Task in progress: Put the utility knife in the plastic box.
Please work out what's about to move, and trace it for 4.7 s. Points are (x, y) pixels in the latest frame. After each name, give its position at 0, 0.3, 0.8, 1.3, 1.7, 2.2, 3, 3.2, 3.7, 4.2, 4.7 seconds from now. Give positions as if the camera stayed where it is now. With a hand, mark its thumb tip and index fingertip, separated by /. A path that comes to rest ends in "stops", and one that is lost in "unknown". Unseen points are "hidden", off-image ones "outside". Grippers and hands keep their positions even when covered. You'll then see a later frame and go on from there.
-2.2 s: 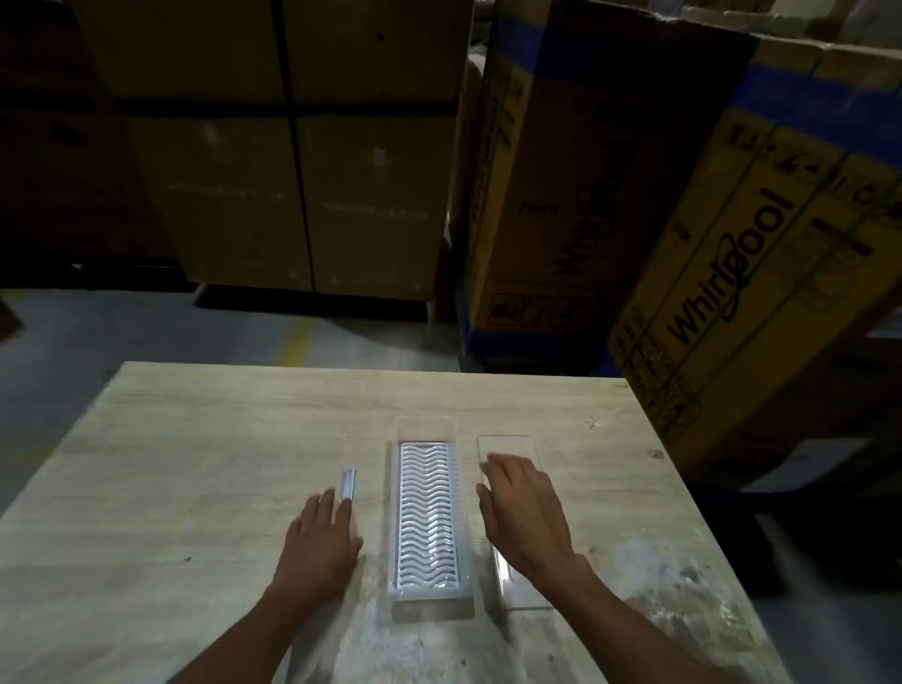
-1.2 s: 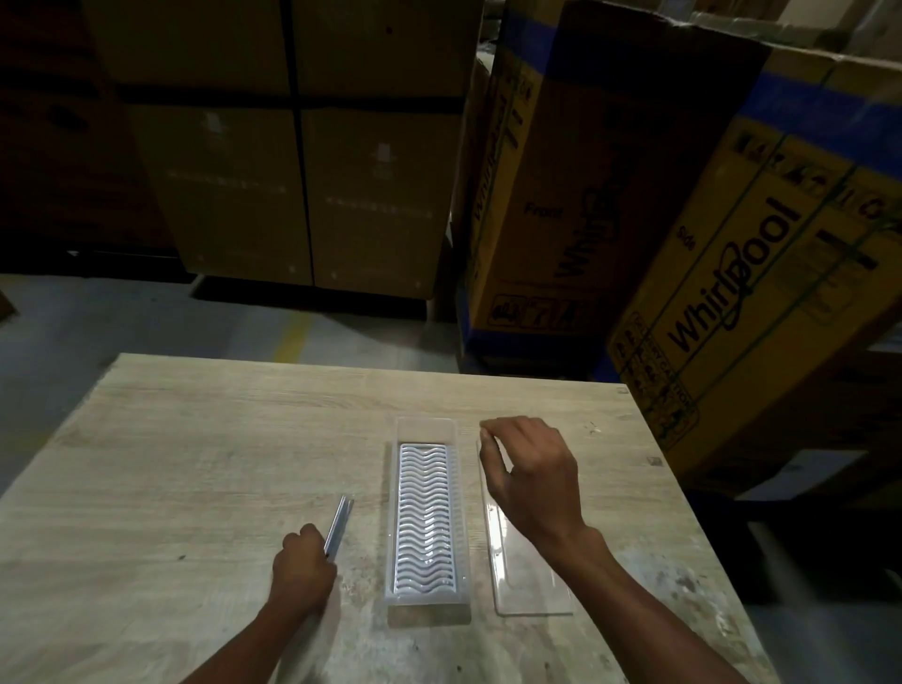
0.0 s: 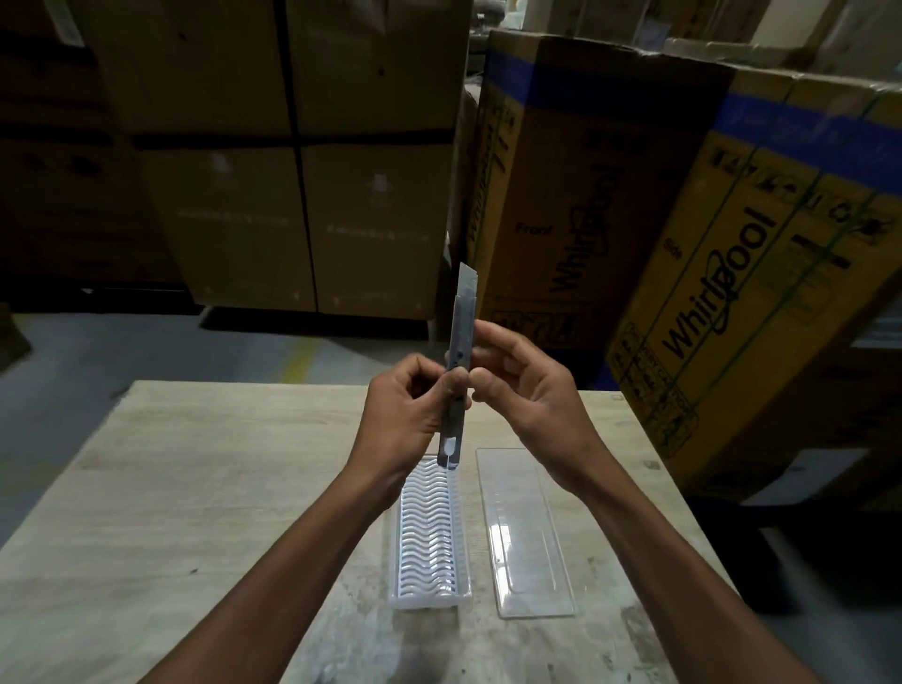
silver utility knife: (457, 378) (461, 385) (469, 378) (469, 383) (476, 376) (483, 368) (484, 375) (483, 375) (484, 372) (478, 376) (472, 372)
left hand: (464, 368)/(459, 385) (466, 371)/(457, 392) (471, 380)/(476, 368) (473, 382)/(473, 388) (480, 382)/(477, 384) (488, 380)/(485, 382) (487, 382)/(487, 385) (488, 378)/(489, 381) (484, 361)/(493, 365) (471, 353)/(486, 363) (464, 355)/(479, 350)
right hand: (468, 376)/(474, 321) (466, 377)/(475, 321) (480, 365)/(488, 310) (480, 364)/(493, 294) (489, 344)/(503, 275) (499, 324)/(515, 253) (498, 337)/(514, 271) (499, 339)/(513, 272) (496, 357)/(508, 288) (485, 372)/(508, 289) (468, 392)/(492, 310)

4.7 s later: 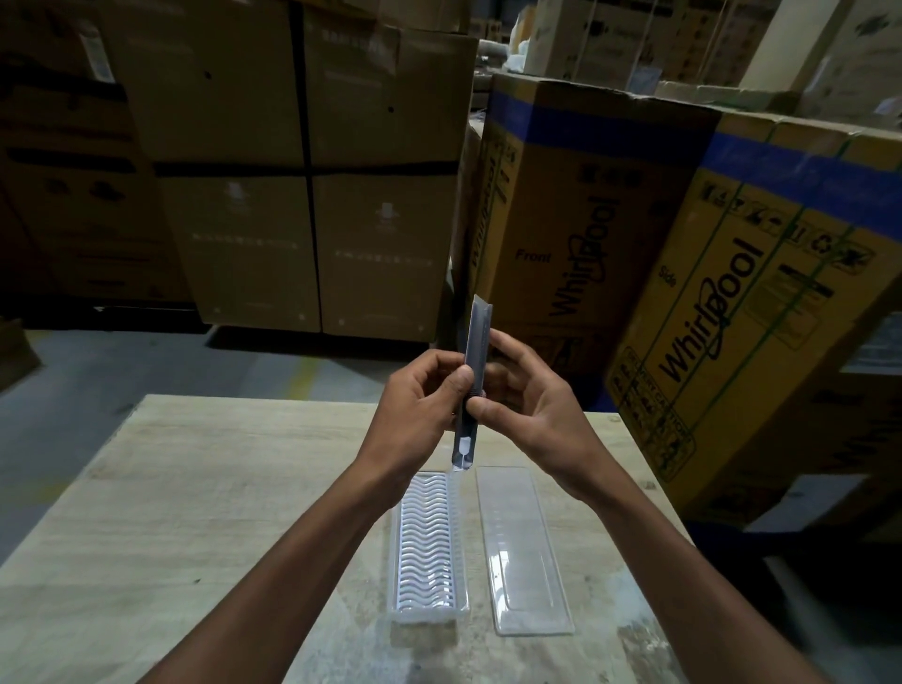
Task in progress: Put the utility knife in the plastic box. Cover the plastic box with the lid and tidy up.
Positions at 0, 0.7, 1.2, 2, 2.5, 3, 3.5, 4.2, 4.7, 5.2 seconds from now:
silver utility knife: (472, 385) (472, 381) (464, 395) (426, 523) (434, 520) (425, 515) (422, 511) (421, 544) stops
left hand: (465, 368)/(478, 365) (460, 367)/(474, 357) (462, 402)/(464, 373) (426, 537)/(419, 519) (425, 536)/(426, 531) (418, 541)/(422, 529) (419, 548)/(423, 543) (385, 509)/(386, 512) (392, 511)/(394, 506) (387, 514)/(385, 509)
right hand: (468, 403)/(491, 328) (465, 417)/(481, 353) (464, 426)/(476, 372) (508, 455)/(521, 419) (511, 470)/(522, 435) (513, 485)/(522, 450) (511, 502)/(517, 471) (497, 616)/(487, 568) (483, 615)/(491, 591) (490, 598)/(497, 578)

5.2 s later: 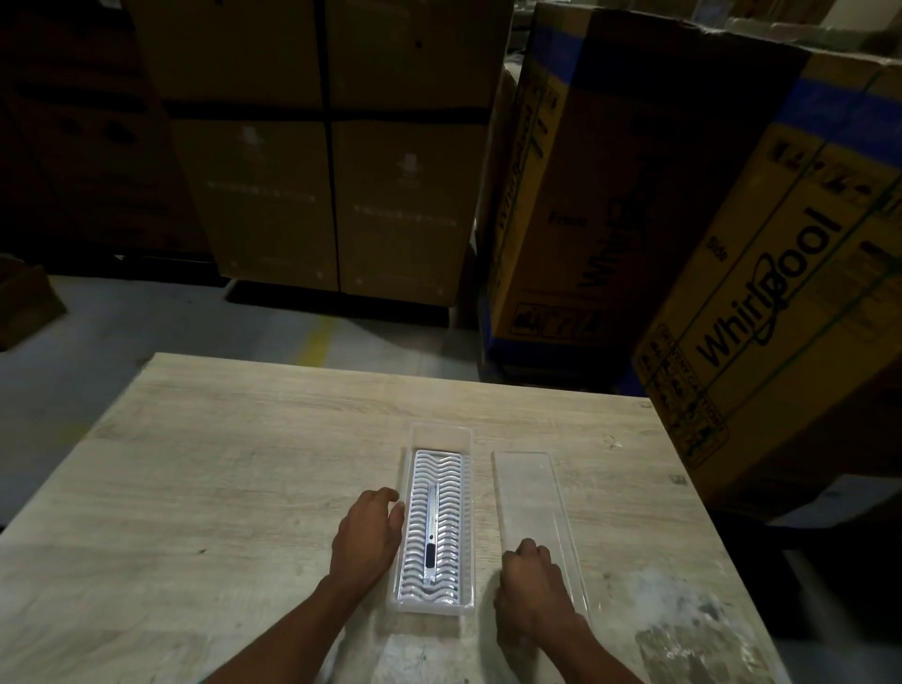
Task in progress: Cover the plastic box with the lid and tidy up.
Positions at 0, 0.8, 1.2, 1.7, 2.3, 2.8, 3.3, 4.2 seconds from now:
clear plastic lid: (538, 534) (510, 455) (450, 499) (436, 512) stops
left hand: (398, 498)/(395, 491) (402, 497)/(393, 488) (392, 474)/(400, 504) (409, 502)/(407, 499) (405, 517)/(396, 507) (403, 538)/(395, 517) (400, 589)/(386, 588) (399, 591)/(386, 577)
right hand: (502, 592)/(510, 570) (550, 471)/(549, 452) (496, 509)/(492, 490) (464, 530)/(471, 512) (472, 563)/(478, 544) (466, 570)/(476, 563) (471, 592)/(479, 577) (469, 600)/(486, 576)

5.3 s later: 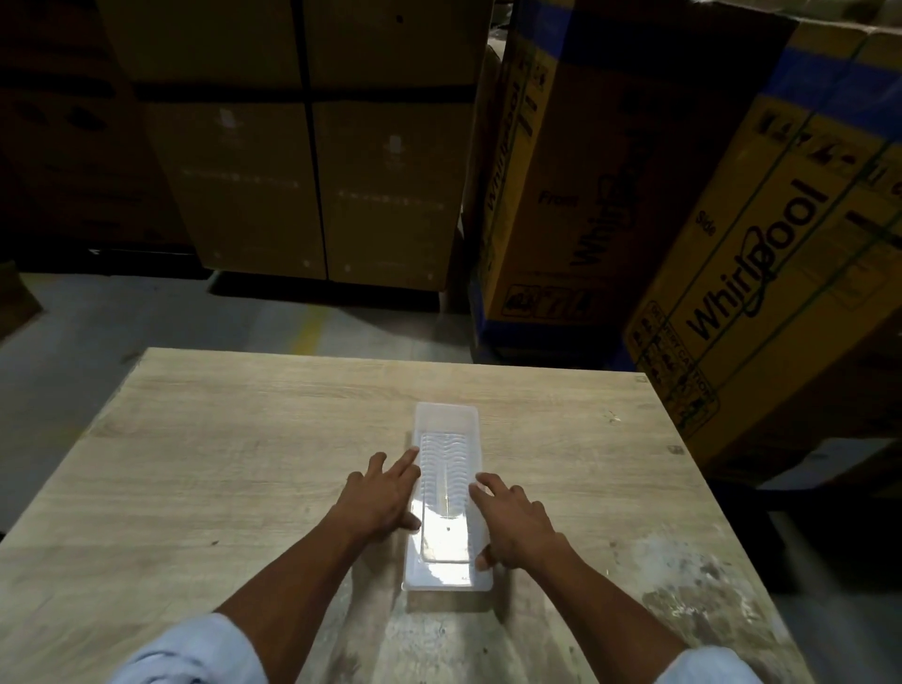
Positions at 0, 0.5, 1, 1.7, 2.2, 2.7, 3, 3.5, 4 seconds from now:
left hand: (417, 526)/(415, 467) (414, 526)/(416, 453) (416, 528)/(419, 453) (416, 529)/(418, 442) (418, 532)/(425, 436) (417, 528)/(426, 431) (418, 523)/(429, 424) (418, 512)/(420, 415) (420, 514)/(424, 411)
right hand: (483, 565)/(475, 486) (486, 545)/(473, 463) (486, 544)/(474, 463) (475, 517)/(473, 450) (473, 518)/(471, 444) (474, 515)/(469, 431) (474, 511)/(471, 428) (473, 512)/(466, 418) (475, 511)/(468, 421)

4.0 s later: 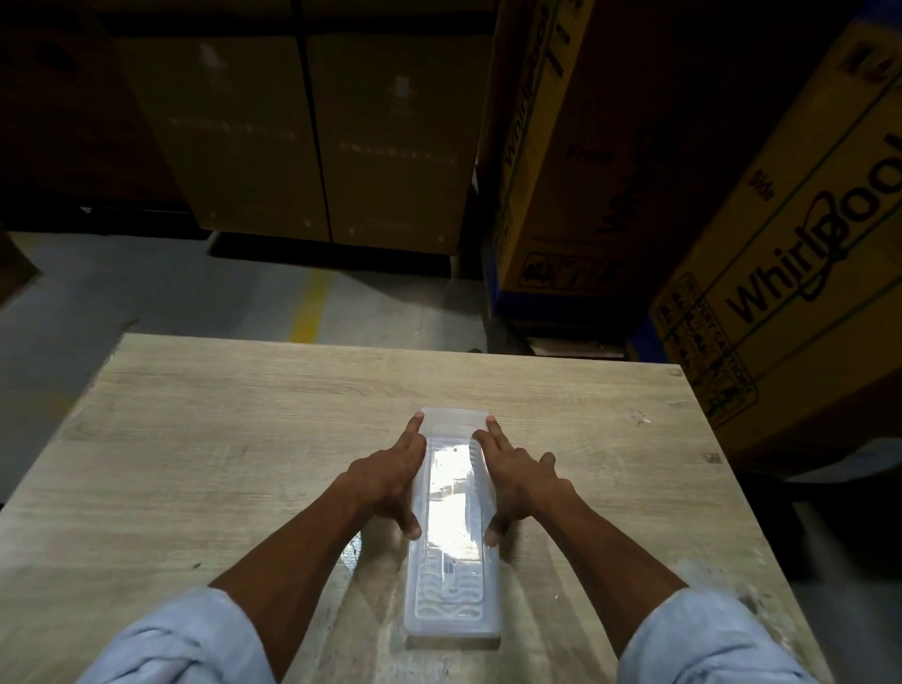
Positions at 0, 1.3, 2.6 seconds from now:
left hand: (422, 540)/(429, 418) (414, 537)/(425, 432) (410, 562)/(424, 451)
right hand: (485, 538)/(479, 430) (488, 538)/(481, 436) (496, 521)/(487, 467)

